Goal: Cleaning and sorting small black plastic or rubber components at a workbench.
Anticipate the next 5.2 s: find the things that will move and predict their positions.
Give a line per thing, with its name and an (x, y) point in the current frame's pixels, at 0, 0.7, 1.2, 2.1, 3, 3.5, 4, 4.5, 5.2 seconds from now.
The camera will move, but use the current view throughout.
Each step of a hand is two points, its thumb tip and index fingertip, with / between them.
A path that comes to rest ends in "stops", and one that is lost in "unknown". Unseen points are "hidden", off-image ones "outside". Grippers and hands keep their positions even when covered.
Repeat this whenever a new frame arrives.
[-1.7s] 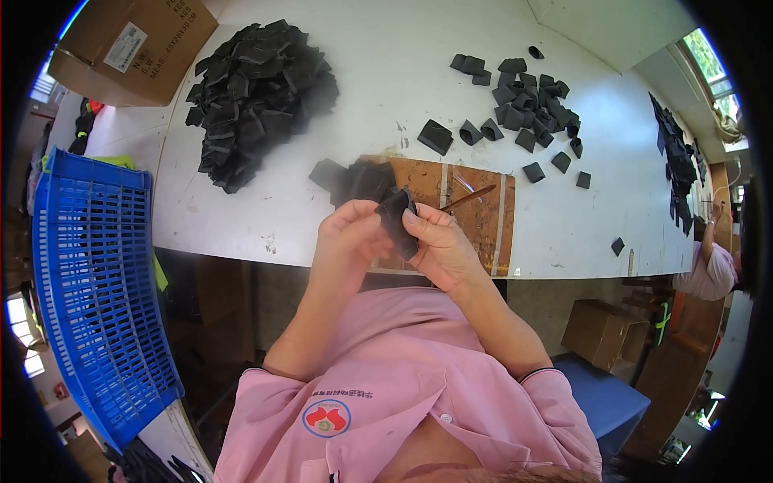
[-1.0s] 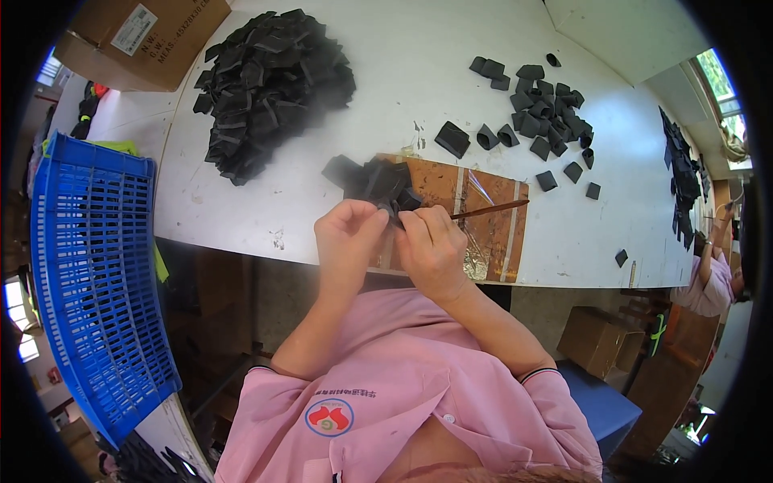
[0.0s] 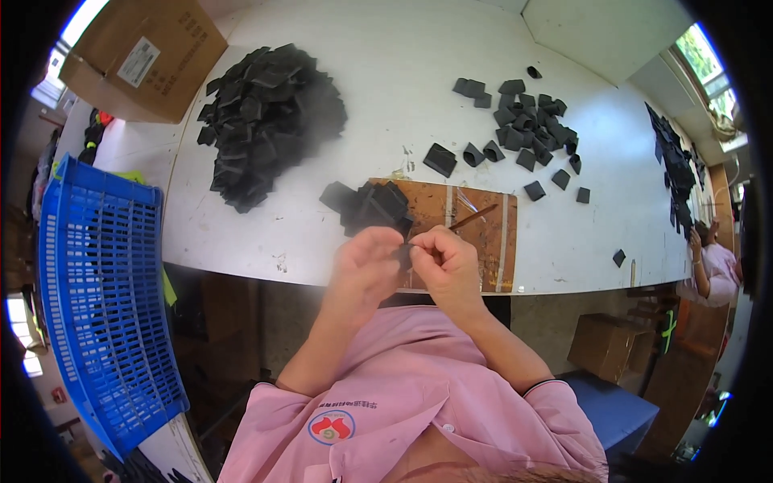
black fabric sleeve: (405, 254) (463, 226) (459, 211) (472, 209) (584, 118) hidden hidden hidden hidden
black fabric sleeve: (337, 196) (337, 196) (337, 196) (337, 196) (333, 199) (396, 230) (459, 279) (452, 256) (448, 259)
left hand: (395, 260)/(393, 240) (439, 206)/(445, 199) (439, 204)/(446, 197) (450, 209)/(467, 197) (324, 194)/(317, 188) (370, 226)/(374, 227) (441, 271)/(444, 270) (438, 267)/(434, 268) (430, 251)/(432, 241)
right hand: (415, 251)/(417, 250) (479, 198)/(474, 226) (455, 234)/(480, 203) (468, 225)/(470, 208) (517, 183)/(498, 180) (419, 277)/(426, 253) (461, 269)/(455, 268) (459, 260)/(471, 247) (467, 257)/(461, 264)

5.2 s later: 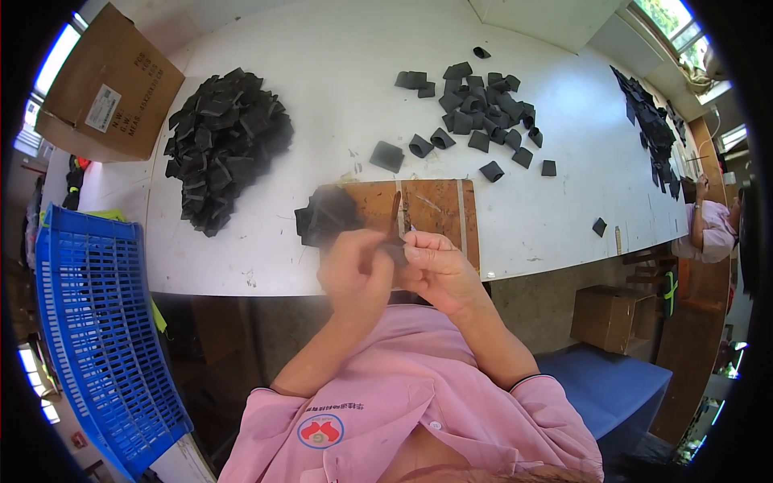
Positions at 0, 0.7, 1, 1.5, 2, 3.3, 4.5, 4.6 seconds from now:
black fabric sleeve: (394, 252) (392, 209) (378, 209) (377, 210) hidden hidden hidden hidden
black fabric sleeve: (386, 156) (386, 156) (386, 156) (386, 156) (388, 158) (412, 239) (392, 208) (398, 206)
left hand: (378, 248)/(377, 237) (376, 190)/(360, 155) (357, 197)/(361, 193) (349, 202)/(356, 201) (376, 158)/(370, 150) (410, 253)/(406, 248) (372, 188)/(355, 154) (380, 192)/(380, 167)
right hand: (410, 248)/(406, 256) (410, 197)/(415, 185) (382, 225)/(401, 196) (392, 211)/(404, 204) (446, 207)/(434, 215) (413, 249)/(417, 240) (411, 203)/(420, 186) (399, 223)/(423, 182)

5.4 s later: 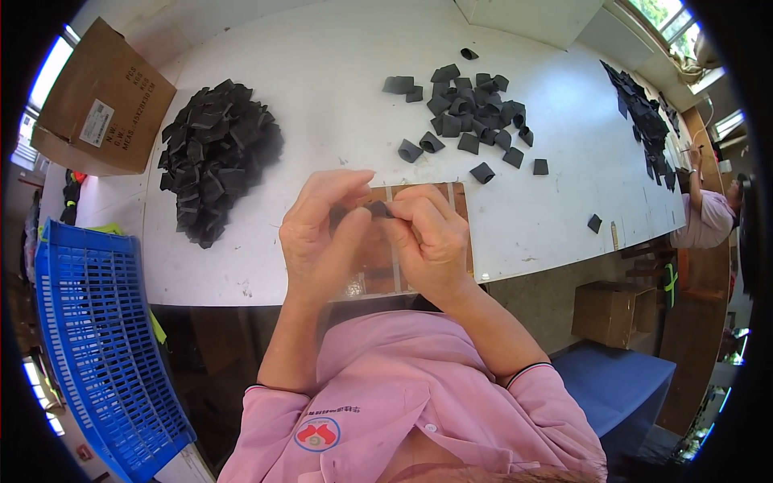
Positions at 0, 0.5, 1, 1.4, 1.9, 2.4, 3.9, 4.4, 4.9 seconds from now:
black fabric sleeve: (377, 210) (360, 209) (463, 88) hidden hidden hidden hidden hidden hidden
black fabric sleeve: hidden hidden hidden hidden (330, 216) (401, 268) (371, 213) (387, 217) (363, 207)
left hand: (371, 202)/(371, 191) (323, 211)/(333, 200) (332, 207)/(331, 194) (325, 232)/(331, 217) (322, 207)/(318, 200) (381, 258)/(383, 248) (345, 209)/(354, 190) (369, 214)/(370, 192) (331, 209)/(334, 204)
right hand: (386, 218)/(393, 208) (383, 219)/(390, 206) (433, 150)/(429, 157) (400, 253)/(397, 256) (385, 270)/(383, 273) (401, 248)/(396, 252) (381, 185)/(388, 213) (373, 238)/(397, 200) (391, 222)/(398, 210)

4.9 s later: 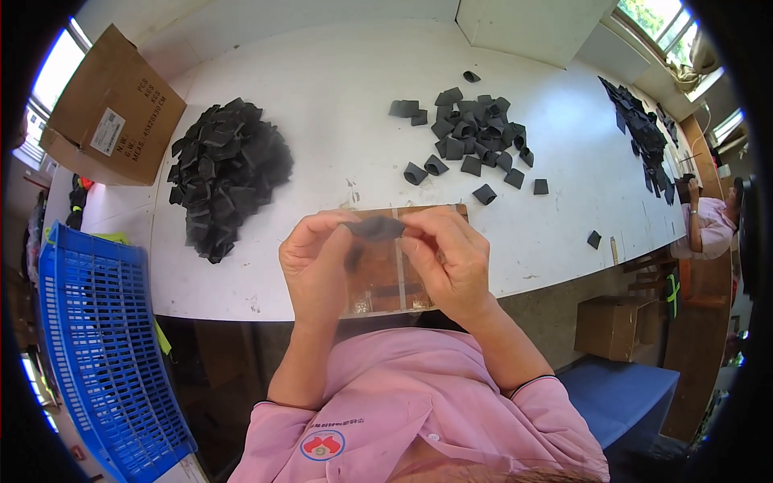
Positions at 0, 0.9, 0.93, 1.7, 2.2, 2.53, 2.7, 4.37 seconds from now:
black fabric sleeve: (373, 228) (390, 217) (390, 217) (332, 156) (311, 171) stops
left hand: (343, 230)/(346, 225) (382, 237)/(383, 214) (386, 234)/(384, 214) (324, 142)/(335, 149) (310, 168)/(303, 172) stops
right hand: (399, 243)/(406, 231) (392, 237)/(398, 231) (392, 237)/(397, 231) (440, 226)/(445, 209) (512, 248)/(526, 230) stops

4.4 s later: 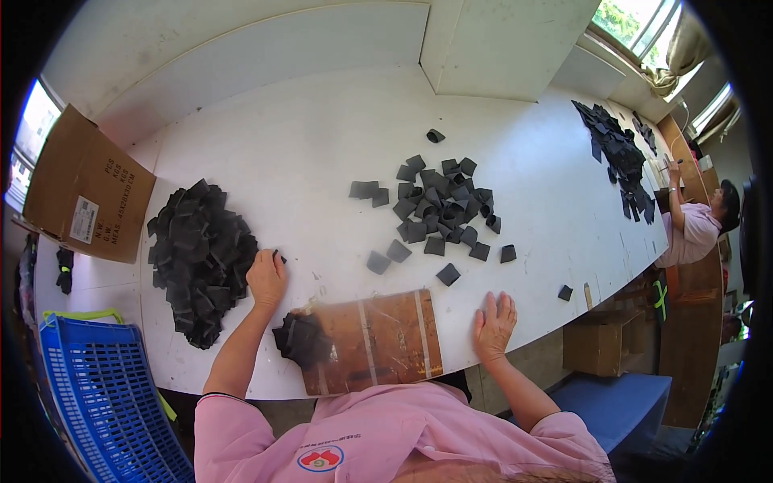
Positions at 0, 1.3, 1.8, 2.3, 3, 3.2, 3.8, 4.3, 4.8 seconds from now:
right hand: (481, 314)/(493, 295) (481, 314)/(493, 294) (490, 416)/(438, 382) outside (538, 474)/outside outside (368, 284)/(368, 269) (344, 217)/(351, 204) (379, 280)/(354, 278)

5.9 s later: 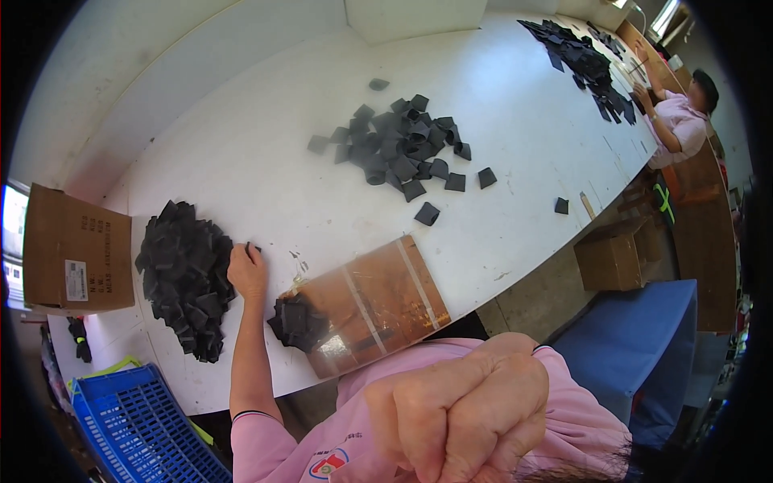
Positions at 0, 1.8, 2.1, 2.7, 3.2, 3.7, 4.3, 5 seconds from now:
right hand: (505, 482)/(465, 476) outside outside outside outside outside outside/(571, 465) (460, 336)/(468, 324)

